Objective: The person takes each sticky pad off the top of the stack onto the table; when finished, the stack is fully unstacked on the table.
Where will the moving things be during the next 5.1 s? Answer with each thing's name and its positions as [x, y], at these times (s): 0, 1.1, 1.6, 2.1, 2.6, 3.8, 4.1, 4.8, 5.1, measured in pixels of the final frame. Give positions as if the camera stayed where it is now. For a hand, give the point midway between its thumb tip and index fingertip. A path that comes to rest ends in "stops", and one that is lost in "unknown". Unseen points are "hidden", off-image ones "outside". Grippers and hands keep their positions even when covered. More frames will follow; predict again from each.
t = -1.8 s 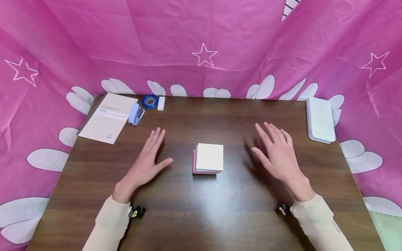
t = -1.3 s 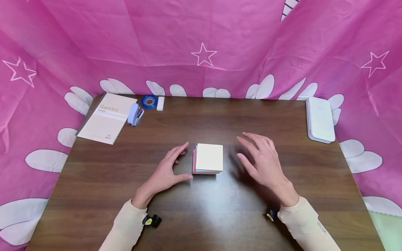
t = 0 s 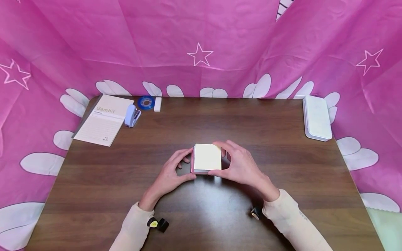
yellow sticky pad: [208, 157] [233, 121] [232, 112] [231, 109] stops
blue sticky pad: hidden [207, 159] [207, 159] [207, 159] [207, 159] [207, 159] [207, 159] [232, 136] [244, 130]
right hand: [204, 158] [228, 122] [228, 117] [228, 113] [225, 121] [204, 160] [204, 160] [228, 138] [240, 132]

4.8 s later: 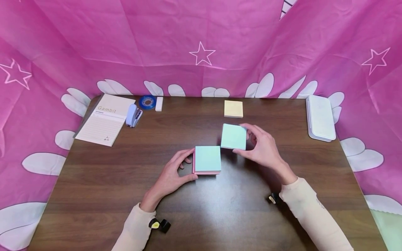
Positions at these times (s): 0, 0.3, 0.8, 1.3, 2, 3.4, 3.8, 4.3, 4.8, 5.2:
blue sticky pad: [234, 137] [247, 130] [256, 125] [256, 115] [255, 111] stops
blue sticky pad: [208, 158] [208, 158] [208, 158] [208, 158] [208, 158] [208, 158] [208, 158] [208, 159] [227, 145] [254, 132]
right hand: [230, 138] [242, 132] [252, 125] [250, 118] [250, 113] [209, 153] [204, 160] [205, 159] [223, 146] [248, 133]

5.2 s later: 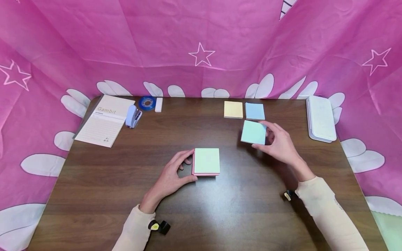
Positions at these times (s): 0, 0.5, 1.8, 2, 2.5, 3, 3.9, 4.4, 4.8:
blue sticky pad: [254, 132] [275, 127] [277, 112] stops
right hand: [248, 134] [269, 130] [271, 116] [271, 116] [275, 118] [256, 128] [208, 156] [204, 162] [204, 163]

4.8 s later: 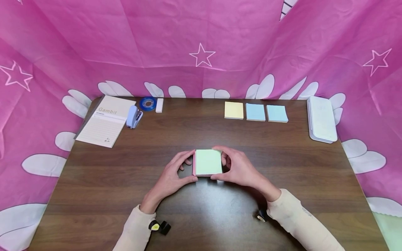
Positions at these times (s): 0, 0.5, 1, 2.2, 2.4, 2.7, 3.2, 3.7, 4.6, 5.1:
green sticky pad: [209, 162] [225, 144] [235, 137] [233, 130] stops
pink sticky pad: hidden [207, 163] [207, 163] [207, 163] [207, 163] [207, 163] [207, 163] [207, 163] [240, 145] [257, 137]
right hand: [205, 163] [221, 146] [230, 138] [229, 132] [227, 135] [218, 145] [205, 162] [204, 163] [235, 147] [251, 139]

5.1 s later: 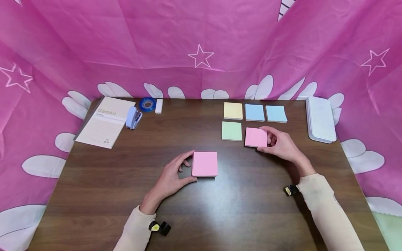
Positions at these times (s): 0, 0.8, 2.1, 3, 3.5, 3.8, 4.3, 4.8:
pink sticky pad: [205, 164] [205, 164] [205, 164] [208, 164] [239, 149] [260, 141] [280, 136] [278, 134]
right hand: [251, 139] [251, 133] [213, 158] [204, 164] [235, 151] [255, 142] [273, 137] [272, 136]

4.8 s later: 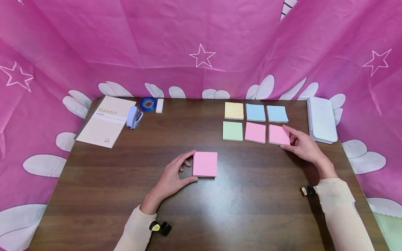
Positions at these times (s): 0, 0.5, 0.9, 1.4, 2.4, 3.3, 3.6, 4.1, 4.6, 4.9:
pink sticky pad: [205, 164] [205, 164] [205, 164] [205, 164] [205, 163] [235, 157] stops
right hand: [273, 136] [275, 135] [274, 132] [241, 140] [202, 164] [229, 157] [230, 157] [228, 155] [211, 162] [203, 165]

